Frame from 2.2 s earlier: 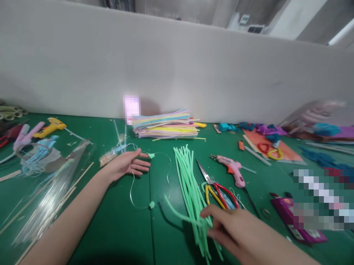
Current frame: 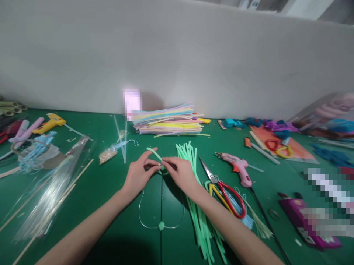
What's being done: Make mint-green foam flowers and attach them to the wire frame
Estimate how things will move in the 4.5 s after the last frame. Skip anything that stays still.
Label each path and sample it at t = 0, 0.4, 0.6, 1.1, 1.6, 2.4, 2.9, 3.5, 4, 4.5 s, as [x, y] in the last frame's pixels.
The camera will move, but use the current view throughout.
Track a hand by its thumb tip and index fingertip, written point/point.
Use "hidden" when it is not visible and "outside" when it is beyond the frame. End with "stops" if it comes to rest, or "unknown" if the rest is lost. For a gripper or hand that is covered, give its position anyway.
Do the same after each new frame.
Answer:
wire frame with mint-green knots: [161, 197] [162, 197] [162, 198] [162, 198] [164, 198] [161, 194] [161, 188] [161, 187] [161, 187] [159, 184]
mint-green pipe cleaner: [157, 155] [152, 162] [153, 165] [151, 167] [155, 168] [162, 168] [163, 166] [162, 164] [162, 163] [160, 161]
left hand: [161, 166]/[156, 149] [161, 167]/[154, 147] [161, 166]/[158, 155] [159, 167]/[159, 169] [155, 175]/[157, 174] [159, 170]/[156, 171] [159, 168]/[160, 166] [150, 164]/[158, 162] [158, 166]/[158, 157] [153, 164]/[153, 156]
right hand: [164, 162]/[159, 162] [164, 168]/[156, 165] [161, 166]/[159, 170] [163, 166]/[161, 170] [163, 167]/[162, 171] [167, 168]/[168, 170] [167, 166]/[166, 169] [170, 162]/[169, 165] stops

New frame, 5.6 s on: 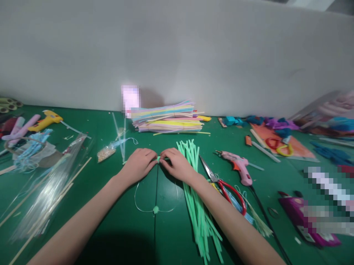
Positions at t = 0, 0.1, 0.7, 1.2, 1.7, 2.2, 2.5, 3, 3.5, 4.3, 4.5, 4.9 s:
wire frame with mint-green knots: [157, 185] [158, 185] [162, 186] [160, 188] [161, 185] [166, 149] [159, 117] [158, 121] [165, 126] [172, 139] [160, 134] [161, 132]
mint-green pipe cleaner: [158, 159] [158, 160] [158, 160] [158, 161] [149, 149] [136, 133] [159, 74] [138, 75] [134, 88] [156, 100] [137, 95] [119, 97]
right hand: [161, 160]/[161, 161] [161, 161]/[160, 162] [160, 163]/[158, 162] [162, 164]/[161, 165] [172, 154]/[170, 156] [191, 166]/[188, 162] [210, 161]/[209, 153] [216, 161]/[212, 153] [217, 156]/[215, 150] [213, 156]/[207, 150] [223, 141]/[235, 133] [218, 149]/[220, 143]

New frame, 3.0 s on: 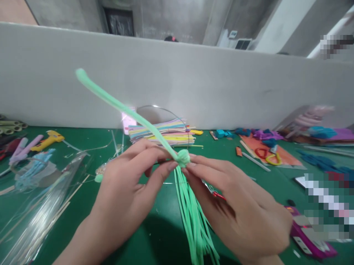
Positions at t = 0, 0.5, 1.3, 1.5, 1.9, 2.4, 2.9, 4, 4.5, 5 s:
wire frame with mint-green knots: [148, 144] [153, 147] [160, 156] [151, 152] [151, 152] [151, 154] [148, 166] [153, 177] [148, 171] [151, 171]
mint-green pipe cleaner: [134, 115] [132, 123] [147, 129] [133, 126] [121, 130] [125, 129] [158, 141] [182, 136] [176, 139] [176, 155]
left hand: [172, 161]/[177, 165] [177, 162]/[180, 163] [182, 169]/[183, 172] [176, 160]/[174, 161] [174, 159]/[178, 160] [176, 160]/[179, 161] [168, 166]/[179, 172] [186, 173]/[186, 182] [180, 163]/[181, 171] [183, 166]/[183, 171]
right hand: [191, 172]/[185, 166] [193, 168]/[189, 164] [189, 168]/[186, 164] [198, 156]/[204, 151] [193, 162]/[192, 158] [188, 163]/[187, 160] [181, 165]/[183, 157] [189, 154]/[191, 162] [183, 159]/[182, 153] [187, 159]/[186, 163]

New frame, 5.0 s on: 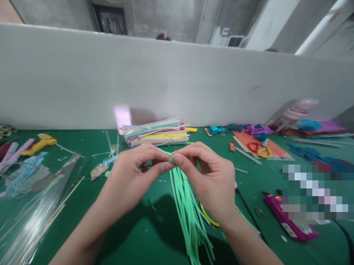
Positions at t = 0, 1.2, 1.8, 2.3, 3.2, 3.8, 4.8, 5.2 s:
wire frame with mint-green knots: [141, 168] [142, 185] [141, 182] [138, 176] [142, 186] [140, 188] [145, 195] [141, 196]
mint-green pipe cleaner: [165, 152] [177, 170] [161, 170] [152, 163] [154, 166] [152, 165] [159, 165] [159, 151]
large red-and-yellow scissors: [207, 211] [207, 211] [207, 211] [204, 192] [223, 178] [196, 175] [198, 164] [191, 162]
left hand: [172, 162]/[173, 167] [173, 162]/[171, 168] [161, 144]/[157, 150] [155, 144]/[150, 151] [159, 149]/[157, 144] [155, 145]/[155, 140] [163, 153]/[163, 151] [164, 152]/[162, 151]
right hand: [175, 154]/[174, 159] [188, 151]/[183, 154] [191, 148]/[175, 152] [214, 209]/[207, 189] [212, 194]/[219, 166] [198, 180]/[194, 163] [201, 167]/[197, 149] [194, 162]/[190, 151]

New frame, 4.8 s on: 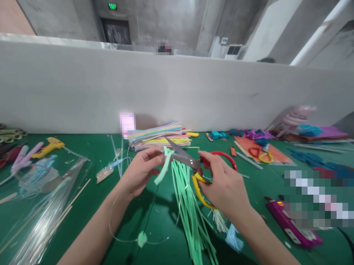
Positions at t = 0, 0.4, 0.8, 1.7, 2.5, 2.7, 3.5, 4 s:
wire frame with mint-green knots: [152, 196] [148, 196] [146, 187] [142, 185] [144, 201] [143, 195] [143, 194] [146, 188]
mint-green pipe cleaner: [164, 168] [164, 155] [164, 142] [161, 144] hidden hidden hidden hidden
large red-and-yellow scissors: [200, 167] [194, 166] [190, 163] [192, 163] [196, 187] stops
left hand: [168, 156]/[168, 155] [169, 156]/[167, 155] [166, 152]/[164, 153] [165, 154]/[166, 155] [176, 171]/[173, 169] [175, 171]/[172, 171] [178, 173]/[167, 167] [171, 160]/[165, 162]
right hand: [203, 170]/[200, 154] [197, 166]/[193, 155] [193, 167]/[188, 159] [192, 161]/[191, 161] [183, 165]/[182, 172] [176, 173]/[179, 175] [174, 166]/[173, 167] [171, 169]/[172, 166]

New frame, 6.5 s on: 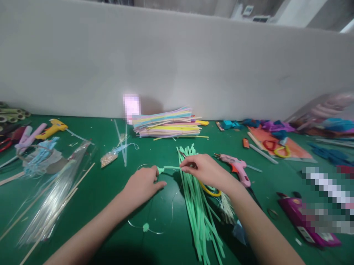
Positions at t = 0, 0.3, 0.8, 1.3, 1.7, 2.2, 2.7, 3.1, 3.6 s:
wire frame with mint-green knots: [152, 200] [151, 192] [153, 196] [151, 189] [152, 187] [164, 192] [164, 194] [164, 192] [161, 192]
mint-green pipe cleaner: [170, 168] [167, 174] [161, 172] [160, 168] [159, 169] [162, 169] [156, 168] [160, 163] [160, 164]
left hand: [165, 180]/[159, 177] [161, 175]/[159, 168] [158, 175]/[156, 169] [153, 172]/[154, 166] [154, 166]/[154, 169] [156, 168]/[158, 169] [160, 173]/[161, 166] [157, 167]/[158, 168] [160, 168]/[161, 161]
right hand: [182, 169]/[180, 171] [179, 174]/[176, 177] [169, 173]/[169, 176] [164, 171]/[163, 170] [162, 171]/[162, 172] [165, 171]/[162, 170] [160, 169]/[158, 171] [162, 167]/[159, 164] [161, 168]/[159, 167]

